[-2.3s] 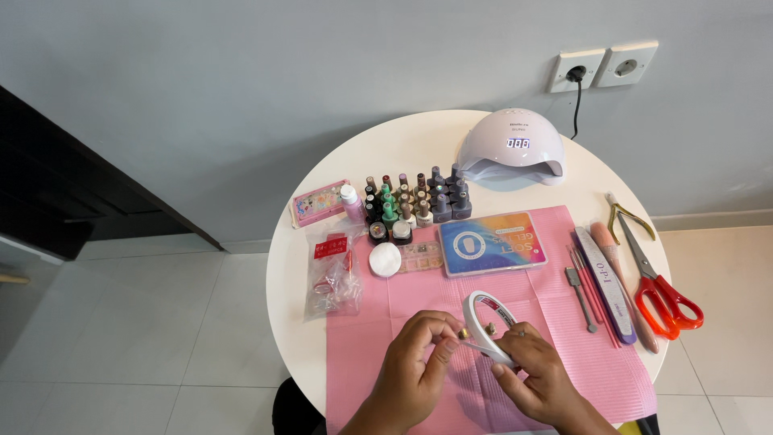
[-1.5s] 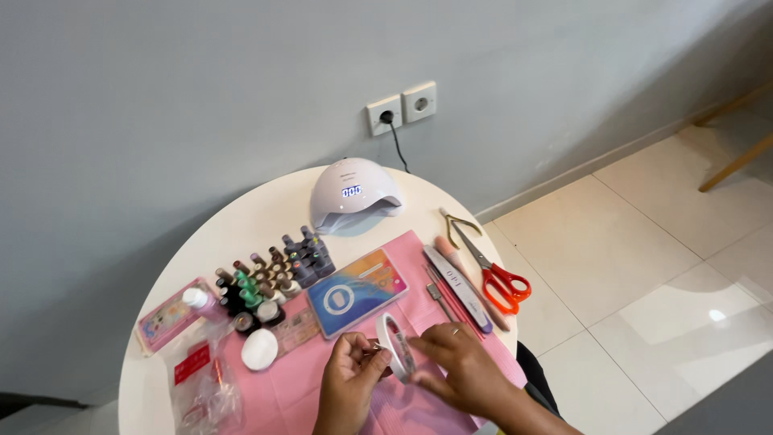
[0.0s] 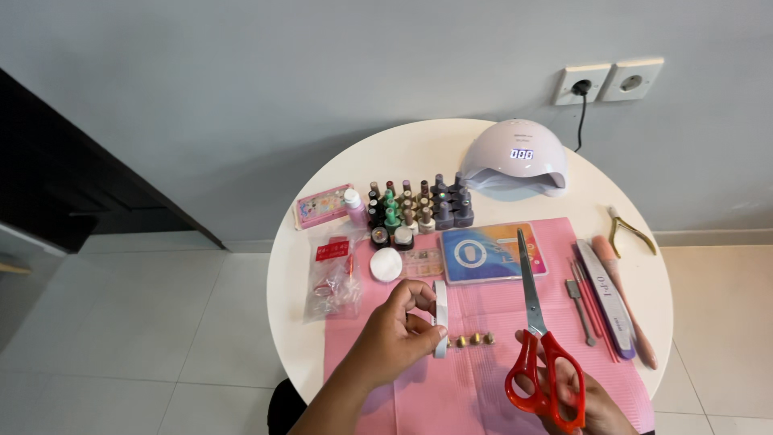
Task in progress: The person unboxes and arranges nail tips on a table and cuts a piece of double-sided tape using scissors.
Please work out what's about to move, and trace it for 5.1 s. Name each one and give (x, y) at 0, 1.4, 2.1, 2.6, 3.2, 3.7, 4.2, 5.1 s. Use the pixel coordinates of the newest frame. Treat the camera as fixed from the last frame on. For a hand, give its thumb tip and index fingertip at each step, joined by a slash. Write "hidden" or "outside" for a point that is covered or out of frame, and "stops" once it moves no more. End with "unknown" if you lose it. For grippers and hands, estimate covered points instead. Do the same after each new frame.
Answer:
white double-sided tape roll: (440, 318) (421, 336) (436, 318) (442, 293) (463, 276) stops
red-handled scissors: (539, 338) (497, 369) (512, 324) (520, 305) (538, 281) (498, 347) (470, 365) (472, 362)
left hand: (441, 330)/(432, 306) (418, 354)/(419, 331) (431, 360)/(417, 338) (437, 336)/(441, 318) (461, 303)/(465, 301) (444, 299)/(448, 304) (447, 313)/(448, 315) (451, 320)/(451, 323)
right hand: (553, 360)/(522, 346) (522, 416)/(505, 361) (462, 355)/(477, 325) (469, 323)/(490, 296) (516, 310)/(528, 278) (494, 377)/(482, 374) (462, 393)/(458, 386) (462, 392)/(465, 387)

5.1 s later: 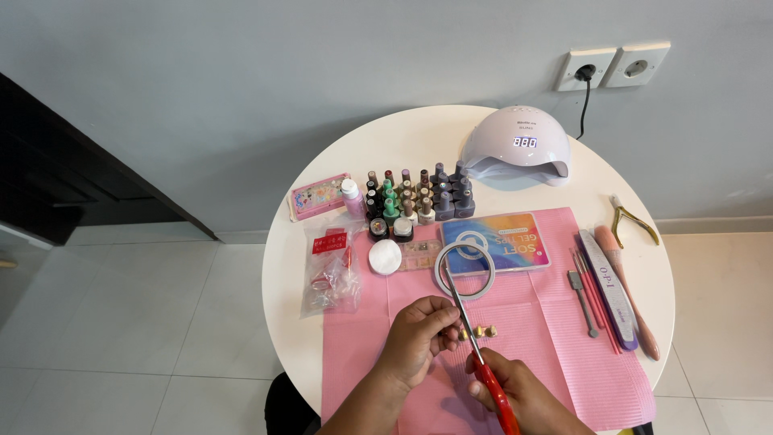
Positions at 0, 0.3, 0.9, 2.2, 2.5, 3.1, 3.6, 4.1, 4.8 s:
red-handled scissors: (478, 355) (479, 359) (489, 358) (495, 361) (530, 319) (534, 305) stops
left hand: (456, 313)/(456, 315) (450, 315)/(450, 318) (434, 337)/(448, 307) (438, 343)/(460, 347) (416, 305)/(411, 311) (421, 320)/(403, 304) (431, 330)/(411, 310) (430, 344)/(416, 314) (425, 334)/(414, 306)
right hand: (467, 385)/(470, 379) (471, 387)/(473, 383) (496, 371)/(502, 340) (504, 378)/(505, 333) (529, 341)/(550, 312) (539, 329)/(563, 319) (439, 332)/(437, 334) (452, 371)/(455, 371) (451, 375)/(457, 369)

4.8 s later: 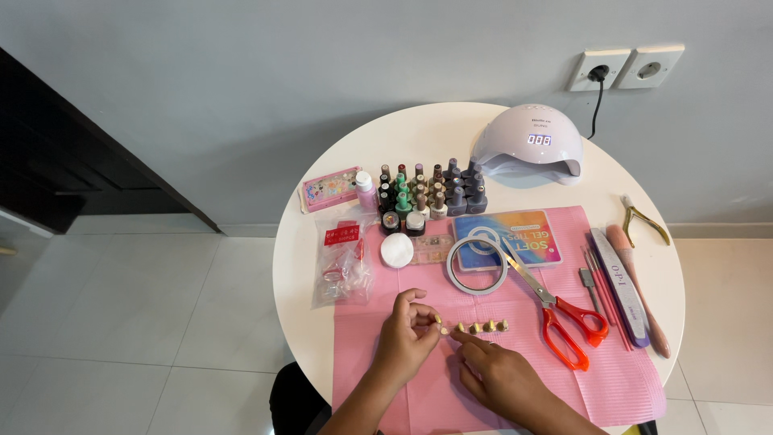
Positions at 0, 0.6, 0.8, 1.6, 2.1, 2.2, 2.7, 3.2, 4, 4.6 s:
small gold nail tip holder: (442, 329) (474, 341) (475, 341) (475, 344) (477, 347) (476, 347) (475, 346) (473, 346) (498, 339) (496, 342)
small white piece of tape: hidden hidden hidden hidden (477, 346) (476, 346) (474, 345) (472, 346) (497, 339) (494, 342)
left hand: (438, 326)/(427, 298) (466, 346)/(454, 312) (467, 347)/(457, 312) (466, 349)/(462, 326) (468, 350)/(462, 319) (469, 352)/(465, 322) (466, 350)/(454, 322) (465, 350)/(453, 319) (437, 280)/(438, 283) (435, 286)/(435, 285)
right hand: (462, 367)/(468, 361) (481, 347)/(480, 350) (482, 347)/(480, 349) (480, 348)/(482, 352) (478, 352)/(472, 339) (475, 353)/(475, 344) (480, 347)/(472, 335) (473, 357)/(468, 337) (496, 345)/(498, 342) (491, 348)/(493, 344)

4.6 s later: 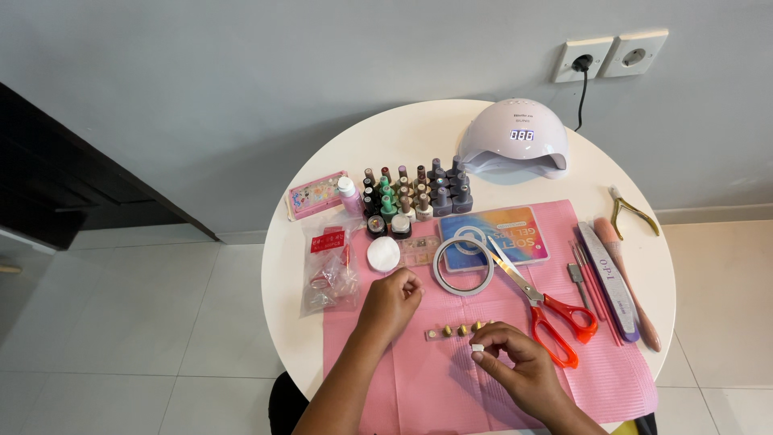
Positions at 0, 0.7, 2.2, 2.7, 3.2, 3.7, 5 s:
white double-sided tape roll: (463, 266) (466, 267) (458, 269) (458, 269) (458, 269) (458, 269) (467, 290)
small gold nail tip holder: (477, 349) (479, 354) hidden (450, 355) (445, 354) (427, 335) (430, 339)
small white piece of tape: (477, 348) (479, 353) hidden (451, 355) (444, 354) (428, 334) hidden
left hand: (420, 291)/(420, 290) (449, 285)/(455, 291) (466, 359)/(468, 351) (443, 355)/(445, 344) (443, 356)/(448, 342) (429, 338)/(434, 326) (456, 307)/(461, 290)
right hand: (474, 355)/(476, 351) (474, 358)/(478, 358) (471, 358)/(458, 347) (458, 360)/(449, 351) (449, 357)/(442, 349) (485, 335)/(484, 321) (477, 287)/(459, 280)

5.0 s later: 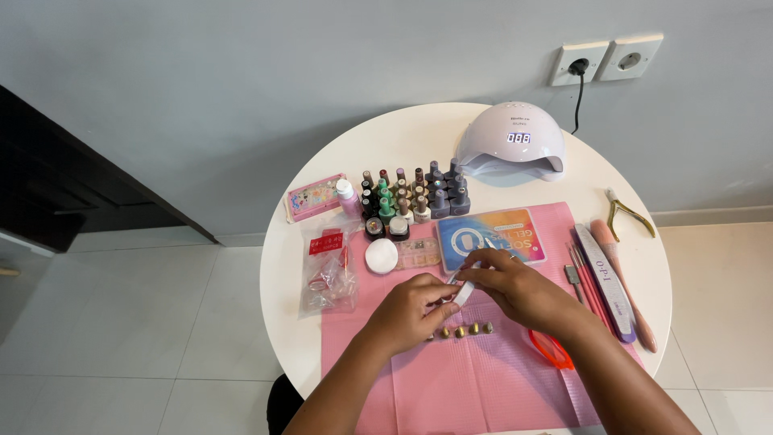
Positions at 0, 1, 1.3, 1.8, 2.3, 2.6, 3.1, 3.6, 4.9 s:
white double-sided tape roll: (465, 288) (450, 293) (452, 293) (453, 292) (455, 292) (452, 293) (451, 293) (450, 293) (445, 287)
red-handled scissors: (546, 342) (533, 301) (534, 304) (542, 313) (533, 326) (528, 323) (525, 323) (528, 324) (508, 314)
left hand: (455, 304)/(459, 288) (446, 298)/(446, 288) (446, 294)/(448, 287) (446, 294)/(450, 283) (450, 297)/(453, 284) (450, 296)/(452, 285) (450, 298)/(451, 288) (453, 299)/(457, 276) (433, 336)/(436, 338)
right hand: (475, 285)/(458, 278) (542, 339)/(559, 316) (541, 339)/(563, 309) (560, 358)/(559, 314) (559, 363)/(551, 321) (554, 355)/(545, 317) (555, 355)/(543, 316) (553, 353)/(545, 317) (532, 347)/(527, 312)

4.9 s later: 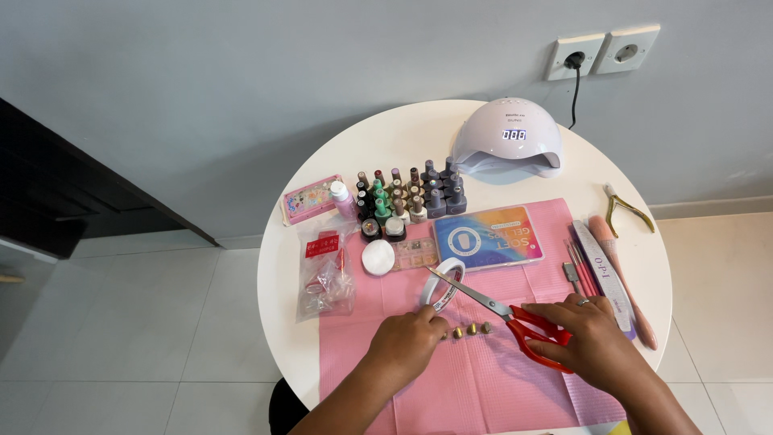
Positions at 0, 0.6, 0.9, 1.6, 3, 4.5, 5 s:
red-handled scissors: (505, 312) (503, 312) (504, 313) (507, 317) (531, 329) (518, 323) (517, 323)
left hand: (431, 335)/(434, 337) (429, 332)/(432, 336) (430, 331)/(433, 335) (428, 287)/(426, 269) (439, 287)/(443, 289) (439, 292)/(442, 297) (424, 269)/(428, 273)
right hand: (531, 345)/(526, 309) (529, 345)/(524, 309) (529, 346)/(524, 309) (533, 348)/(525, 314) (551, 357)/(547, 325) (543, 349)/(535, 314) (544, 350)/(537, 317)

